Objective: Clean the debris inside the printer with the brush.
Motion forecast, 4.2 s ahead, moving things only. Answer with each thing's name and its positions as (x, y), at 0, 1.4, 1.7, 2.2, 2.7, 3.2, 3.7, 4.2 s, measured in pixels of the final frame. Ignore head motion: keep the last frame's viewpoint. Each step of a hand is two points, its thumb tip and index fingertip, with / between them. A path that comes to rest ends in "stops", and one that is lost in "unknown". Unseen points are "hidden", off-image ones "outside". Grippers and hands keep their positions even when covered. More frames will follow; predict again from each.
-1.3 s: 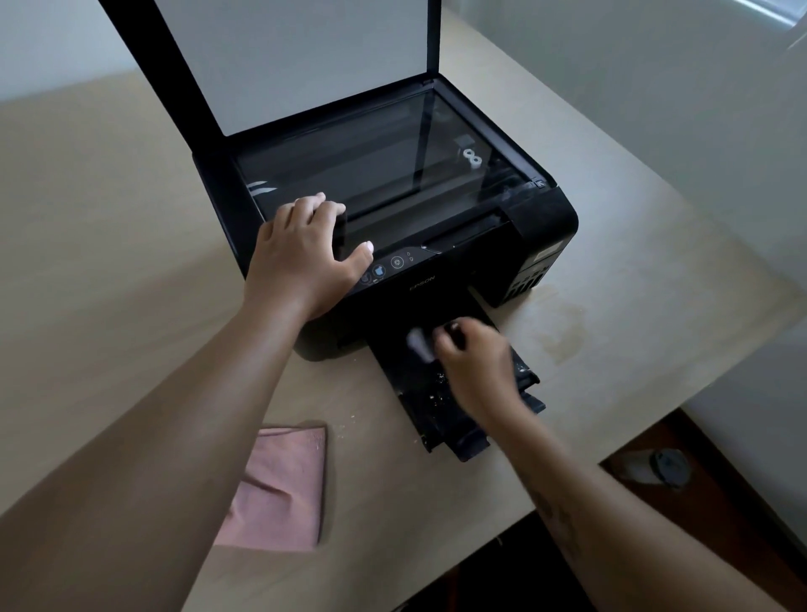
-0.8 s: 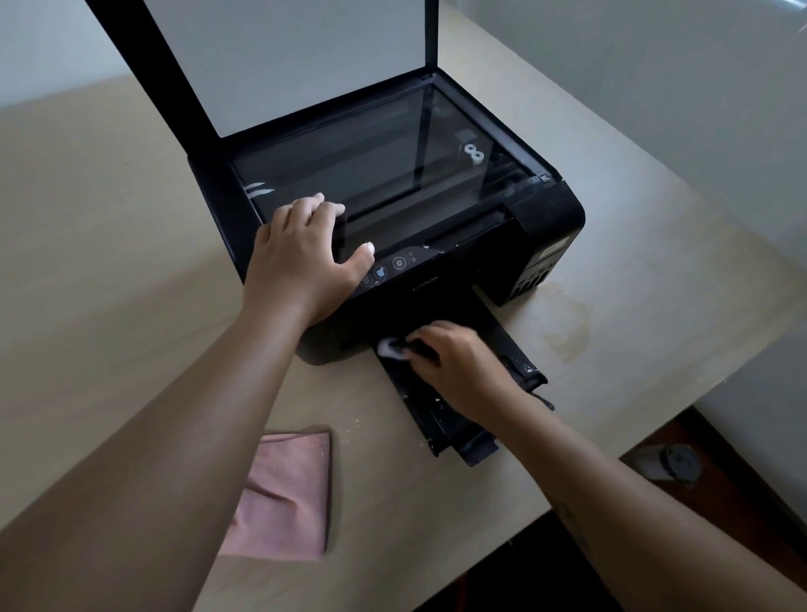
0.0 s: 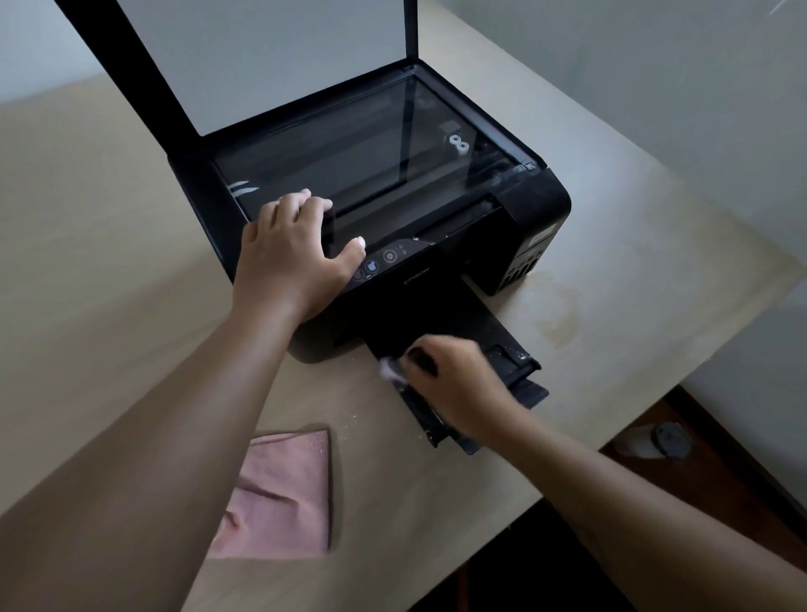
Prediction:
small black-handled brush with pale bristles: (406, 367) (485, 380) (500, 361) (442, 403) (455, 396) (449, 394) (516, 359) (493, 351)
left hand: (358, 235)/(328, 199) (391, 270)/(353, 206) stops
right hand: (402, 357)/(420, 370) (483, 387)/(497, 397) (494, 358)/(508, 383) (442, 391)/(456, 400) (459, 380)/(482, 396) (453, 371)/(474, 390) (511, 352)/(523, 371) (504, 338)/(516, 357)

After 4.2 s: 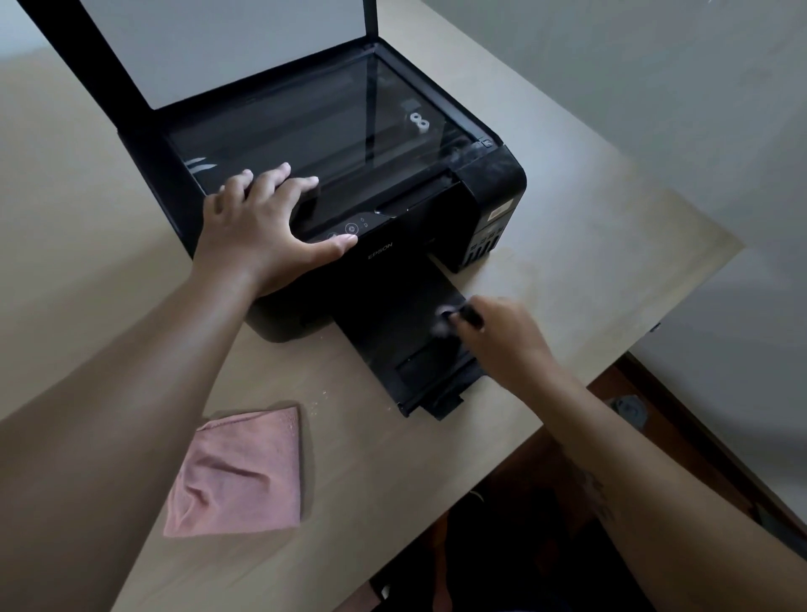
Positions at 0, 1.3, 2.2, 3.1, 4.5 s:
small black-handled brush with pale bristles: (456, 318) (414, 306) (418, 264) (524, 321) (426, 273)
right hand: (466, 306)/(477, 323) (423, 323)/(416, 309) (416, 266)/(425, 271) (533, 305)/(539, 332) (423, 277)/(424, 273)

